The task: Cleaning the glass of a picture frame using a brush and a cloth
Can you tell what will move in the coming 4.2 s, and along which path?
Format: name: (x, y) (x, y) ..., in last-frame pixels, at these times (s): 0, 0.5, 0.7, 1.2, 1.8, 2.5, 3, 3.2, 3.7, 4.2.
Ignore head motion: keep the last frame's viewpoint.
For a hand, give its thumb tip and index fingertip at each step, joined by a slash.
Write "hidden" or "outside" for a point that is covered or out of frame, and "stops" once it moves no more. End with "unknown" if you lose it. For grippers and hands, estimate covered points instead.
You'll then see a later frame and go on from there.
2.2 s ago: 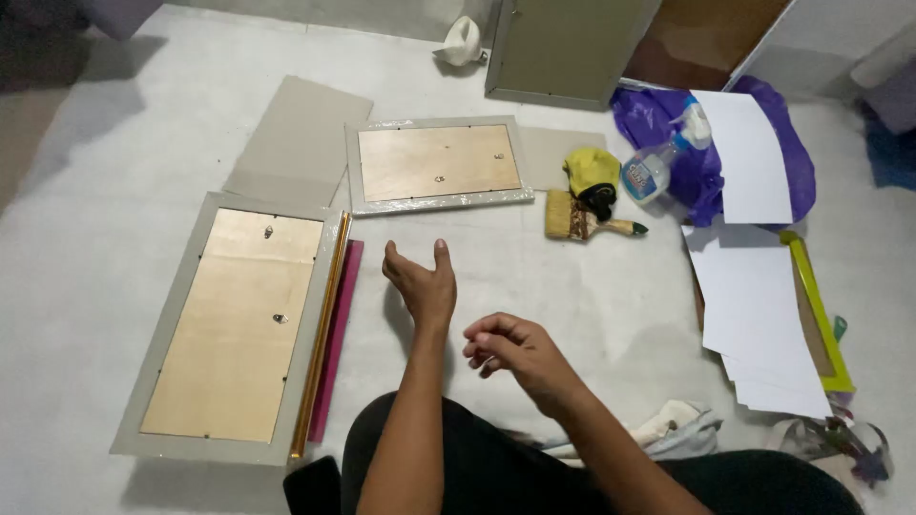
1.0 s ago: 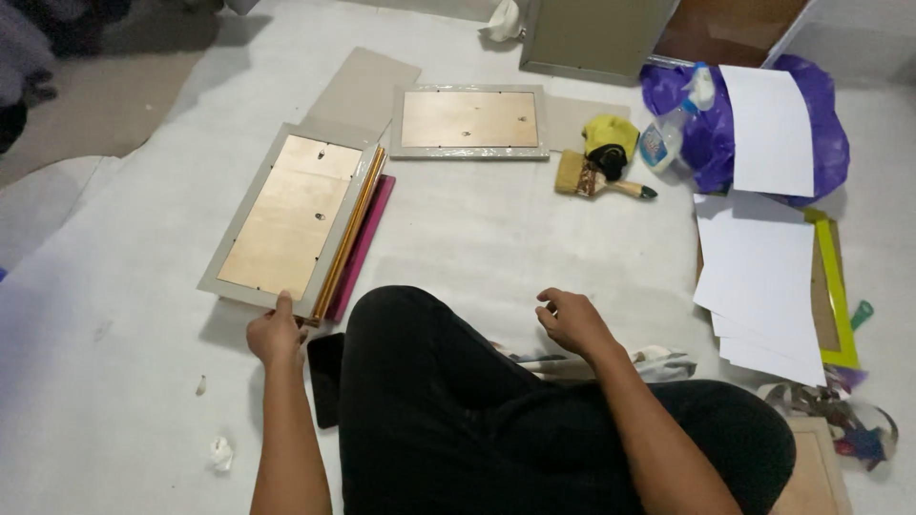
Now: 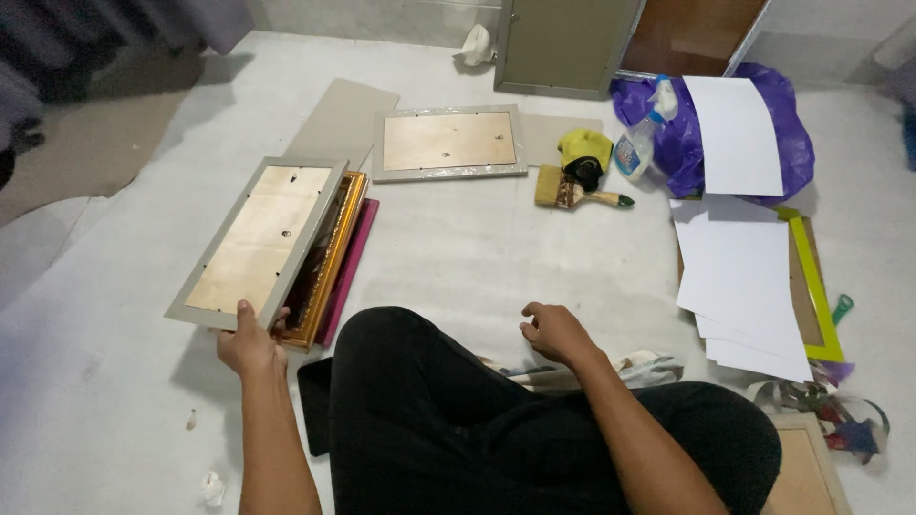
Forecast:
grey picture frame: (262, 240) (277, 244) (341, 241) (554, 220) (534, 225) (527, 255) stops
wooden backing board: (262, 240) (276, 244) (339, 242) (548, 231) (524, 248) (523, 276) (522, 279) stops
left hand: (235, 305)/(227, 316) (258, 299)/(233, 304) (274, 302)/(268, 302) (470, 244)/(453, 245) (455, 272)/(433, 270) (450, 283)/(439, 282) (447, 285)/(443, 281) (445, 285)/(444, 282) (450, 273)/(432, 271) (448, 276)/(434, 275)
right hand: (526, 327)/(527, 316) (523, 326)/(524, 316) (555, 273)/(555, 270) (628, 254)/(622, 264) (582, 270)/(609, 278) (597, 292)/(593, 293) (589, 296)/(593, 299) stops

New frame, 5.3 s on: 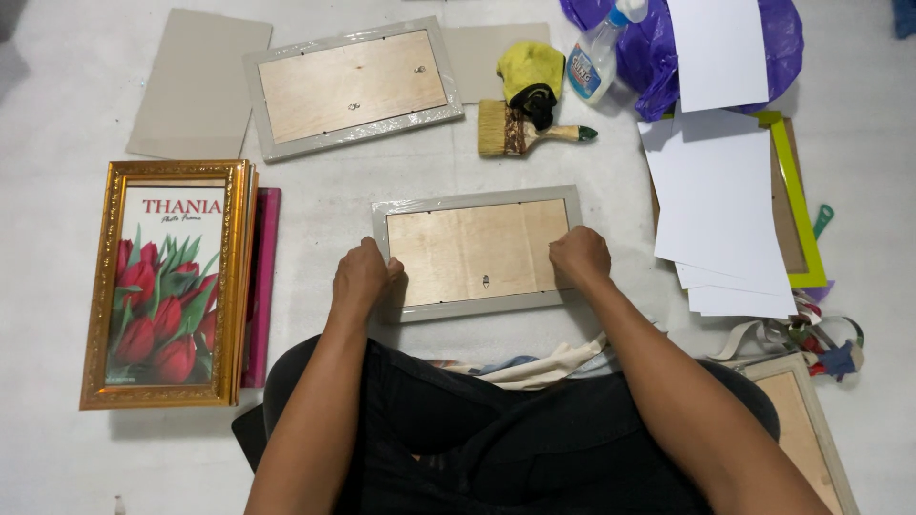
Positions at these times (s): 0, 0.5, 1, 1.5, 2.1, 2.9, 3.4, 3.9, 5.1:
left hand: (392, 263)/(373, 262) (390, 261)/(376, 263) (395, 266)/(375, 263) (391, 268)/(376, 263) (391, 269)/(375, 263) (394, 262)/(378, 262) (391, 261)/(379, 260) (427, 295)/(383, 259) (396, 259)/(378, 260)
right hand: (561, 250)/(562, 253) (560, 247)/(562, 250) (560, 250)/(560, 252) (560, 249)/(565, 251) (560, 243)/(574, 221) (529, 250)/(545, 256) (591, 236)/(594, 237) (567, 251)/(578, 247) (568, 240)/(586, 244)

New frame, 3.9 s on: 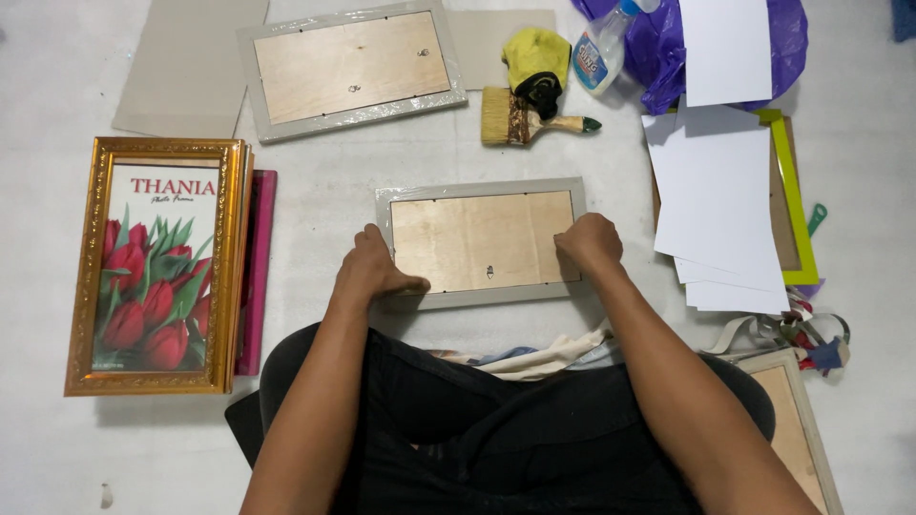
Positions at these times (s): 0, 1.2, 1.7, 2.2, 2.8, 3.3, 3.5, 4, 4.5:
left hand: (425, 284)/(380, 247) (394, 247)/(374, 248) (391, 244)/(368, 242) (438, 288)/(438, 270) (435, 284)/(432, 270) (411, 250)/(405, 226) (378, 243)/(362, 237) (386, 243)/(366, 239) (385, 246)/(362, 240)
right hand: (565, 243)/(575, 240) (566, 233)/(583, 238) (570, 228)/(592, 228) (573, 220)/(581, 212) (582, 229)/(582, 218) (568, 235)/(565, 229) (562, 236)/(570, 231) (558, 237)/(564, 234) (557, 236)/(560, 232)

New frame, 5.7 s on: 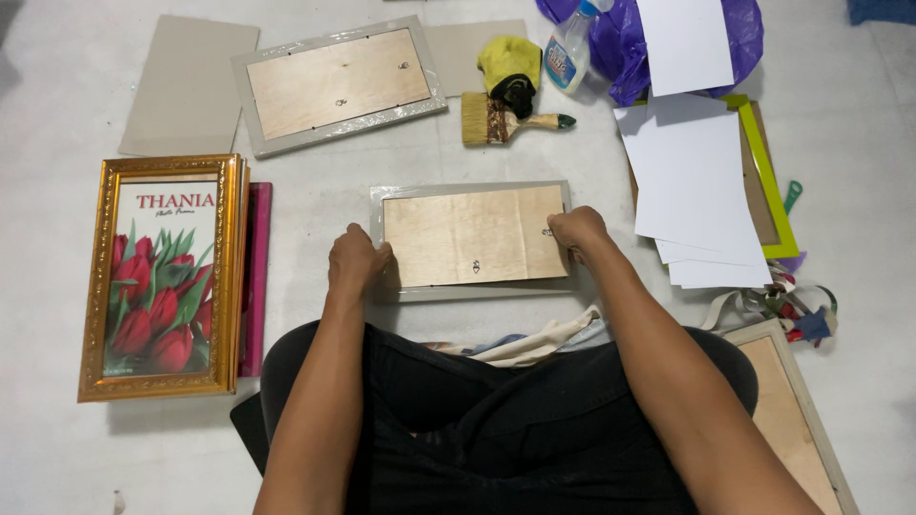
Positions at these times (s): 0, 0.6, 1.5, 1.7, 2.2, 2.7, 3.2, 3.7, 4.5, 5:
grey picture frame: (474, 240) (473, 244) (466, 240) (460, 238) (455, 233) (467, 237) (461, 234) (476, 226) (500, 228) (501, 228)
wooden backing board: (475, 236) (477, 231) (503, 99) (489, 72) (472, 65) (482, 72) stops
clear plastic film: hidden hidden (456, 231) (456, 231) (456, 231) (456, 231) (456, 231) (456, 231) (456, 231) (483, 226)
left hand: (386, 249)/(366, 248) (386, 240)/(367, 247) (400, 213)/(383, 218) (397, 213)/(383, 218) (397, 208)/(385, 213) (401, 226)/(388, 205) (368, 222)/(338, 219) (384, 225)/(371, 248) (402, 227)/(387, 227) (402, 226)/(390, 227)
right hand: (544, 223)/(568, 231) (551, 221)/(562, 226) (570, 164)/(571, 154) (555, 142)/(553, 140) (494, 134)/(492, 138) (528, 177)/(535, 181) (593, 183)/(608, 176) (568, 220)/(578, 213) (546, 231)/(585, 214) (518, 241)/(553, 228)

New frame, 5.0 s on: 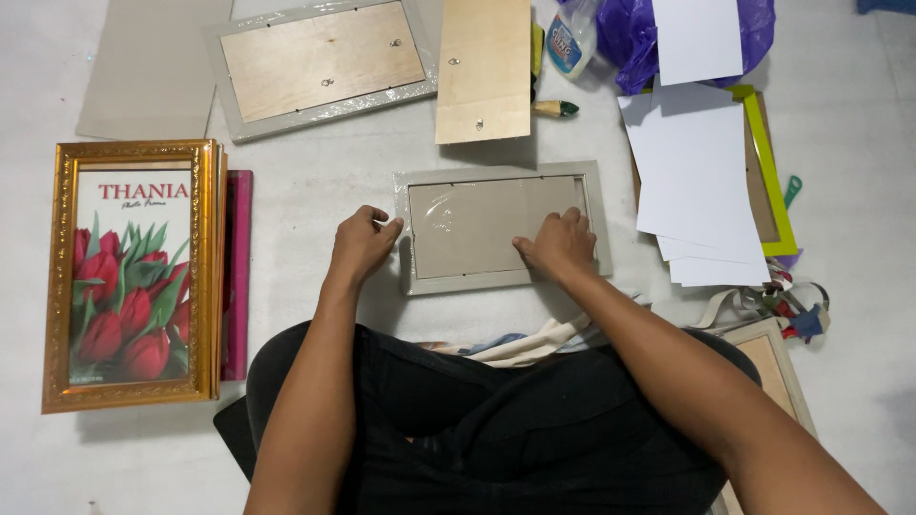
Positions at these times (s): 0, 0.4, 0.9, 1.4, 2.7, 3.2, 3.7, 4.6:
grey picture frame: (501, 227) (503, 228) (500, 227) (501, 227) (513, 224) (512, 227) (511, 228) (526, 237)
clear plastic film: (481, 223) (483, 224) (486, 225) (537, 218) (661, 181) stops
grey cardboard sheet: (494, 227) (494, 227) (494, 227) (494, 227) (494, 227) (494, 227) (500, 227) (523, 147)
left hand: (399, 224)/(384, 224) (400, 227)/(386, 225) (404, 227)/(387, 227) (404, 228)/(387, 228) (416, 248)/(394, 252) (419, 250)/(393, 250) (417, 249)/(393, 252) (381, 179)/(398, 209)
right hand: (518, 241)/(554, 227) (515, 243)/(538, 228) (501, 251)/(514, 217) (551, 214)/(554, 214) (533, 227)/(581, 208) (537, 224)/(585, 209) (549, 220)/(590, 207) (606, 167)/(607, 168)

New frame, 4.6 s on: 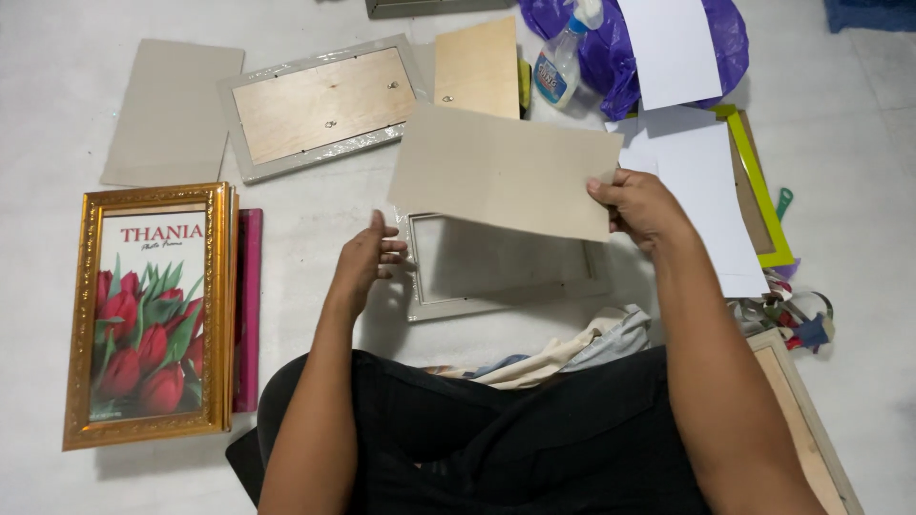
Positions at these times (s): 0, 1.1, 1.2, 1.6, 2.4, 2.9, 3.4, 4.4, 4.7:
grey picture frame: (504, 256) (504, 256) (504, 256) (504, 256) (504, 256) (504, 256) (504, 256) (457, 190) (455, 200)
grey cardboard sheet: (505, 172) (468, 212) (458, 204) (348, 147) (446, 201) (482, 96) (469, 102) stops
wide paintbrush: (543, 132) (543, 132) (543, 132) (543, 132) (543, 132) (543, 132) (543, 132) (535, 127) (531, 151)
left hand: (377, 209)/(395, 236) (376, 217)/(387, 214) (368, 234)/(372, 213) (330, 243)/(325, 218) (357, 241)/(353, 215) (365, 209)/(357, 214) (389, 238)/(374, 234) (399, 239)/(391, 238) (405, 239)/(394, 239)
right hand: (590, 185)/(591, 187) (557, 176)/(547, 188) (561, 167)/(552, 166) (551, 179)/(545, 181) (528, 208)/(524, 202) (544, 160)/(539, 164) (603, 159)/(599, 150) (551, 173)/(541, 135) (546, 173)/(555, 161)

